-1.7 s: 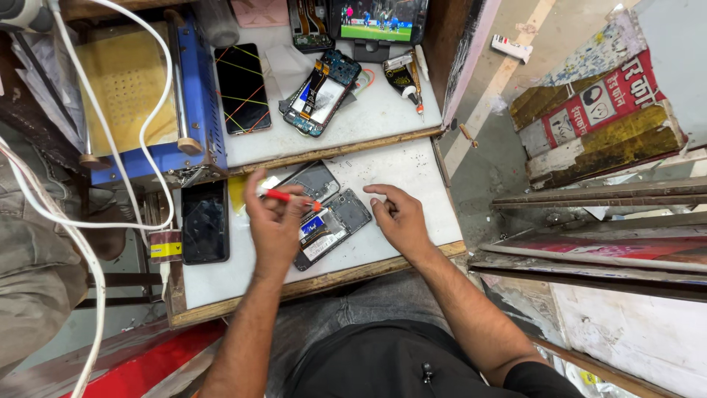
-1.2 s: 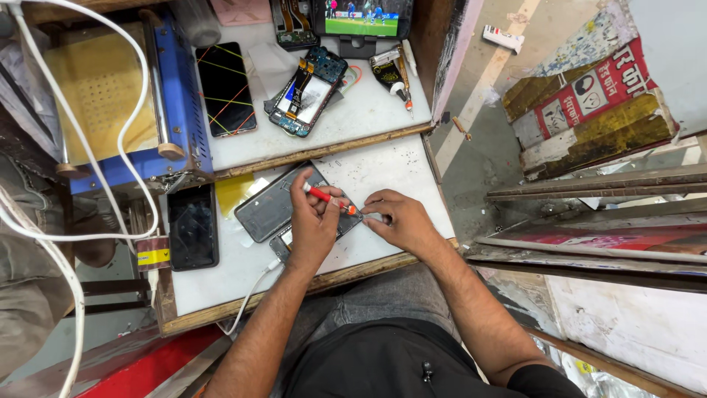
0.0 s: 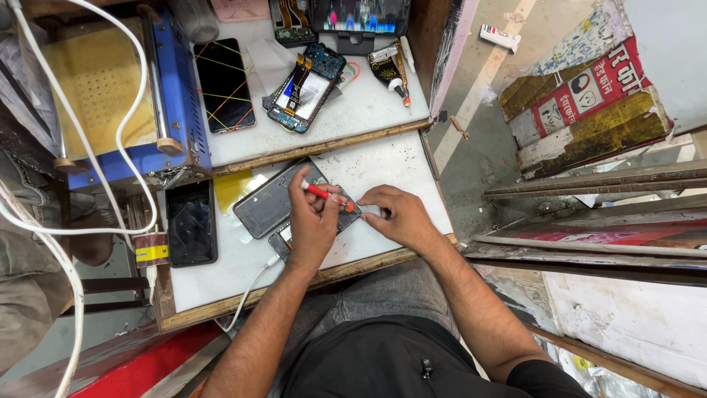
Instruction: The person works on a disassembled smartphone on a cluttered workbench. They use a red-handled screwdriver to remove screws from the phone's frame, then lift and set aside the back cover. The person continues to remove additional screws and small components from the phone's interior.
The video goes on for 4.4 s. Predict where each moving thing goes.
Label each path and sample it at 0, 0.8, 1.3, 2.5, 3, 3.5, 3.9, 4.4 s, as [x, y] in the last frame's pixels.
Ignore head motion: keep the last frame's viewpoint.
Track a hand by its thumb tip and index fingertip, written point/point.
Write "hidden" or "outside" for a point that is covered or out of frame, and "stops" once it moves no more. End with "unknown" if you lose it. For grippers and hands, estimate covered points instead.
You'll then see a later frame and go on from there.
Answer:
red-handled screwdriver: [328, 197] [348, 206] [352, 208] [348, 209] hidden hidden hidden hidden
left hand: [333, 196]/[310, 168] [354, 208]/[335, 186] [363, 211]/[343, 192] [364, 209]/[350, 186] [366, 208]/[381, 184] [373, 208]/[386, 188] stops
right hand: [364, 219]/[360, 202] [365, 215]/[370, 210] [367, 213]/[372, 210] [361, 220]/[357, 186] [365, 219]/[366, 193] [368, 217]/[374, 202] stops

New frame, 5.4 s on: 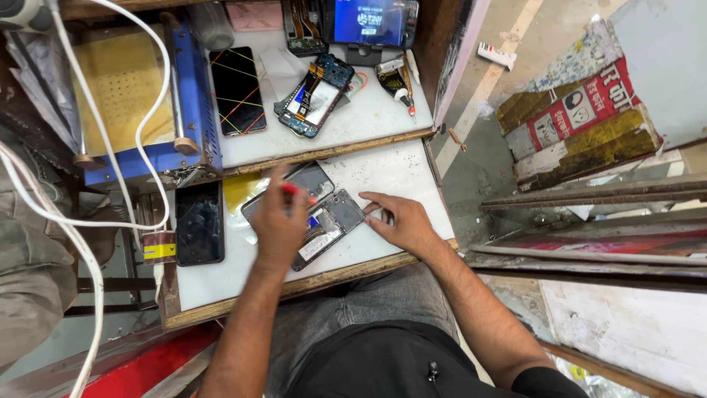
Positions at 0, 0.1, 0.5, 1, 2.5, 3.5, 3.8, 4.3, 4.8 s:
red-handled screwdriver: [296, 192] [273, 193] [267, 197] [275, 202] [321, 208] [318, 202] [316, 209] [320, 211] [328, 192]
left hand: [304, 190]/[287, 163] [279, 192]/[255, 167] [274, 195]/[246, 171] [279, 202]/[248, 177] [332, 202]/[302, 180] [327, 202]/[306, 181] [326, 205]/[308, 183] [329, 209]/[315, 185] [337, 192]/[320, 167]
right hand: [369, 221]/[363, 193] [369, 218]/[363, 193] [371, 214]/[365, 193] [362, 212]/[357, 197] [350, 227]/[353, 220] [353, 221]/[351, 197] [364, 211]/[353, 203] [369, 208]/[356, 198] [370, 206]/[362, 182]

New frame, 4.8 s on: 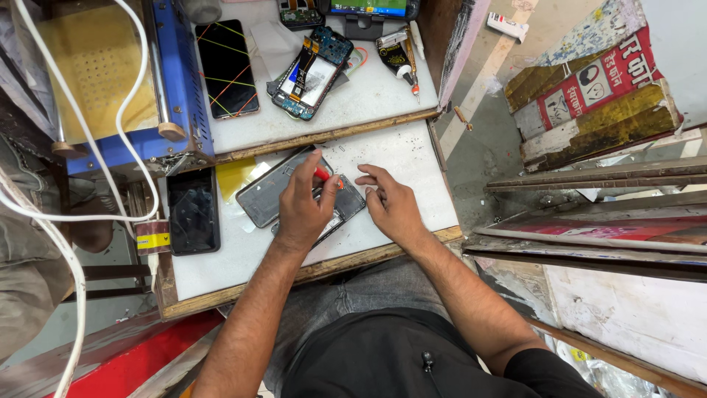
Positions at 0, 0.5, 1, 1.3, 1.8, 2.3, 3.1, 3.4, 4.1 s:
red-handled screwdriver: [327, 177] [335, 177] [342, 180] [349, 176] [352, 172] [351, 171] [347, 166] [346, 170] [349, 176]
left hand: [337, 177]/[318, 150] [346, 177]/[330, 149] [350, 182]/[348, 157] [348, 183]/[360, 158] [357, 181]/[360, 153] [355, 178]/[359, 152] [354, 170]/[356, 150] [353, 179]/[355, 156] [346, 187]/[362, 153]
right hand: [371, 191]/[363, 166] [368, 193]/[361, 164] [368, 195]/[361, 163] [369, 192]/[363, 161] [371, 190]/[367, 159] [372, 188]/[368, 158] [373, 187]/[370, 157] [372, 188]/[367, 161] [352, 175]/[344, 164]

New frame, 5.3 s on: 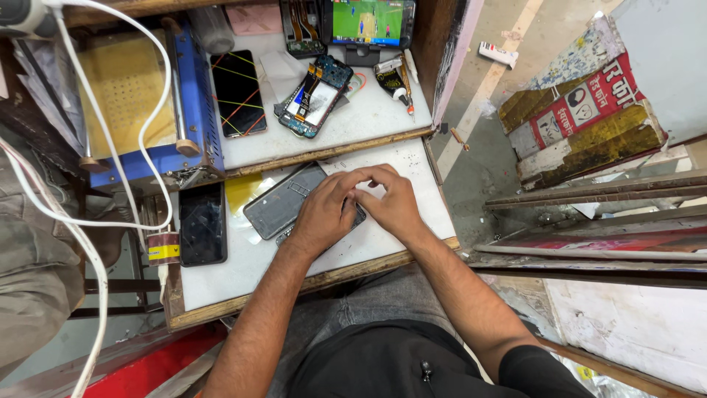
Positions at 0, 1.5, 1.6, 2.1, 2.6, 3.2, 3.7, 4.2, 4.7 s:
red-handled screwdriver: hidden [304, 201] [306, 202] [321, 207] [324, 208] [330, 211] stops
left hand: [351, 200]/[362, 170] [315, 207]/[280, 182] [317, 208]/[284, 182] [330, 212]/[301, 189] [332, 213]/[304, 194] [339, 215]/[315, 197] [339, 214]/[321, 199] [344, 213]/[323, 198] [346, 214]/[324, 198]
right hand: [350, 193]/[354, 171] [349, 211]/[350, 209] [348, 215]/[349, 211] [347, 216]/[351, 211] [348, 215]/[352, 209] stops

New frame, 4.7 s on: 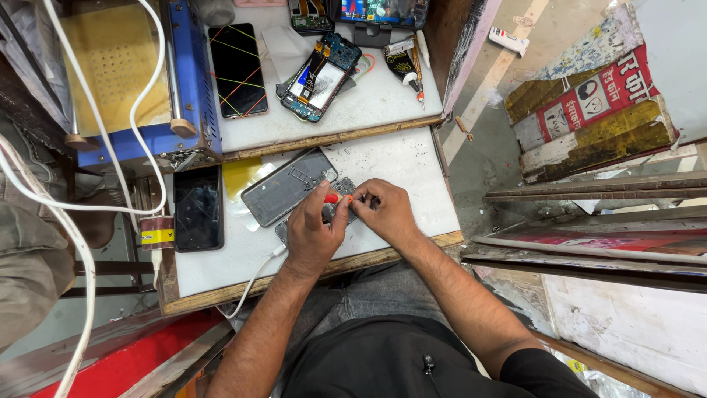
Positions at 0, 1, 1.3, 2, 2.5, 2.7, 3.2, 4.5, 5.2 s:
red-handled screwdriver: [334, 198] [320, 199] [320, 201] [342, 207] [340, 203] [339, 201] [338, 198] [338, 197] [249, 199]
left hand: [347, 203]/[326, 185] [329, 202]/[310, 181] [330, 202]/[313, 181] [340, 207]/[350, 183] [346, 204]/[359, 184] [344, 200]/[350, 176] [346, 201]/[349, 178] [346, 202]/[352, 182] [258, 207]/[221, 173]
right hand: [354, 202]/[356, 197] [365, 190]/[358, 179] [364, 191]/[356, 181] [363, 190]/[353, 181] [363, 188]/[355, 177] [362, 190]/[354, 181] [364, 192]/[355, 185] stops

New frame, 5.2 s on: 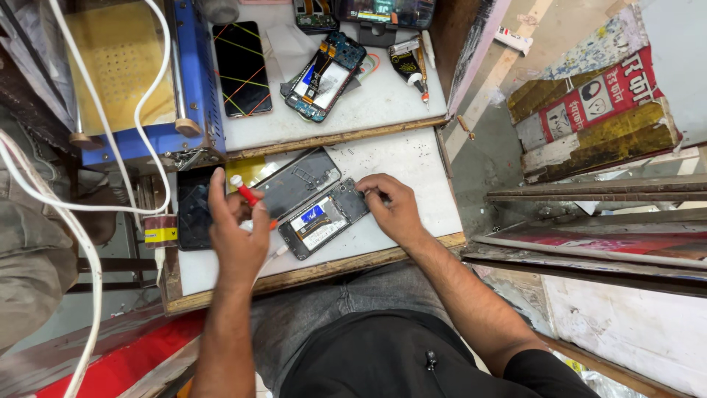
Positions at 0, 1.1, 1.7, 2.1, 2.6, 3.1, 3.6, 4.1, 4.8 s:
red-handled screwdriver: [253, 200] [253, 223] [243, 218] [236, 213] stops
dark grey phone back cover: [295, 185] [295, 185] [295, 185] [295, 185] [294, 186] [274, 200] [284, 196] [278, 199] [322, 225]
small camera lens bracket: [303, 174] [303, 174] [303, 174] [303, 174] [304, 177] [303, 186] [303, 195] stops
left hand: [261, 205]/[223, 172] [265, 229]/[254, 206] [278, 212]/[264, 192] [297, 249]/[279, 237] [288, 223]/[264, 184] [276, 243]/[237, 200] [257, 229]/[254, 212] [254, 231]/[253, 212] [316, 265]/[304, 228]
right hand: [369, 193]/[359, 187] [410, 191]/[402, 184] [403, 193]/[394, 186] [399, 195]/[391, 188] [372, 195]/[364, 192] [373, 196]/[365, 193] [372, 194]/[364, 192] [371, 193]/[362, 190] [383, 185]/[378, 168]

